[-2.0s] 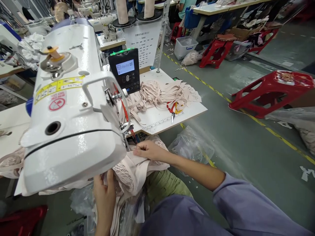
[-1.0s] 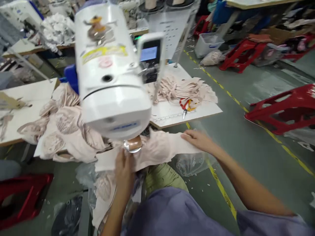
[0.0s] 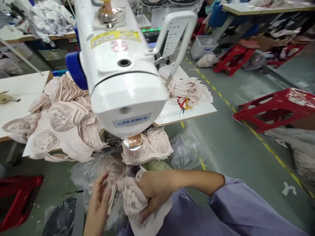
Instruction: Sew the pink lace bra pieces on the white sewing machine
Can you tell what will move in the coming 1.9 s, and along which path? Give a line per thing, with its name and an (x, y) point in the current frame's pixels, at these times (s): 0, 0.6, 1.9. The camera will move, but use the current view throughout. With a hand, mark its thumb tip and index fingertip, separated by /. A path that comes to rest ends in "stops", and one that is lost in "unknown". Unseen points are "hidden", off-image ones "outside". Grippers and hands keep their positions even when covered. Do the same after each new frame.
pink lace bra: (140, 206) (162, 182) (143, 154)
left hand: (113, 189)/(114, 182) (157, 170)/(153, 178) unknown
right hand: (141, 222)/(139, 214) (168, 173)/(155, 146) (141, 135)/(140, 129)

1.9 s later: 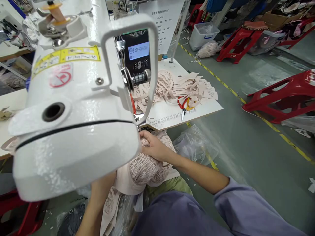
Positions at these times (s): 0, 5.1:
pink lace bra: (140, 170) (133, 171)

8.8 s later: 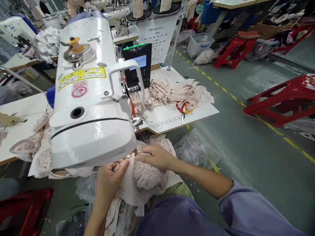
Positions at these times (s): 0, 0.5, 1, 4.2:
pink lace bra: (143, 177) (138, 162) (144, 171) (136, 161)
left hand: (127, 161)/(124, 171) (119, 156)/(115, 171) (116, 157)/(110, 172) (112, 152)/(110, 157)
right hand: (136, 158)/(145, 161) (133, 150)/(138, 150) (152, 178)/(149, 178) (156, 146)/(152, 144)

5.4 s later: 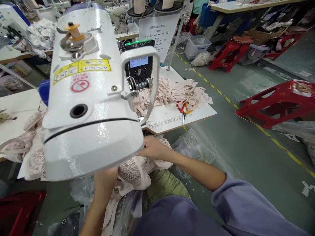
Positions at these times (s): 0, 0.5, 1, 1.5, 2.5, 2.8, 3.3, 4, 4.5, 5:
pink lace bra: (132, 172) (135, 170) (136, 168) (147, 167) (166, 146) stops
pink lace bra: (111, 213) (111, 213) (111, 213) (105, 214) (98, 215) (122, 209) (176, 221) (150, 178) (145, 171) (150, 179)
left hand: (117, 157)/(116, 167) (112, 161)/(109, 156) (143, 179)/(128, 168) (110, 184)/(108, 170) (113, 213)/(114, 226) (110, 206)/(110, 199) (147, 187)/(143, 198) (122, 156)/(119, 170) (120, 156)/(116, 169) (115, 158)/(109, 174)

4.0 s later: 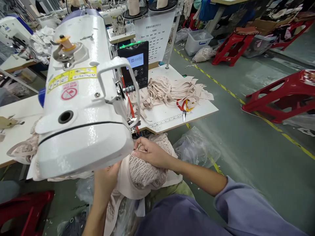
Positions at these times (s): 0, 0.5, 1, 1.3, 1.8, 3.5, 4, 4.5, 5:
pink lace bra: (140, 176) (138, 170) (143, 175) (151, 177) (152, 223) (139, 163) (134, 160) (137, 157) (165, 203)
left hand: (121, 157)/(119, 170) (120, 156)/(116, 169) (115, 159)/(110, 174) (115, 164)/(113, 161) (173, 219)/(161, 207) (109, 154)/(112, 159) (113, 155)/(112, 165) unknown
right hand: (133, 154)/(136, 150) (135, 153)/(136, 144) (158, 173)/(157, 175) (167, 166)/(165, 172) (164, 215)/(168, 222) unknown

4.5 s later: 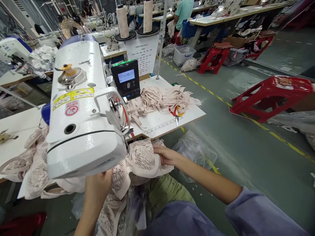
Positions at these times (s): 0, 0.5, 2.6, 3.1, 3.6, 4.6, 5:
pink lace bra: (134, 164) (161, 205) (135, 175) (144, 168) stops
pink lace bra: (109, 216) (109, 216) (109, 216) (110, 209) outside (142, 190) (135, 173)
right hand: (151, 151)/(147, 149) (147, 201)/(141, 205) (150, 158)/(161, 160) (162, 160)/(161, 155) outside/(125, 235) (136, 172)/(148, 174) (127, 159)/(141, 158)

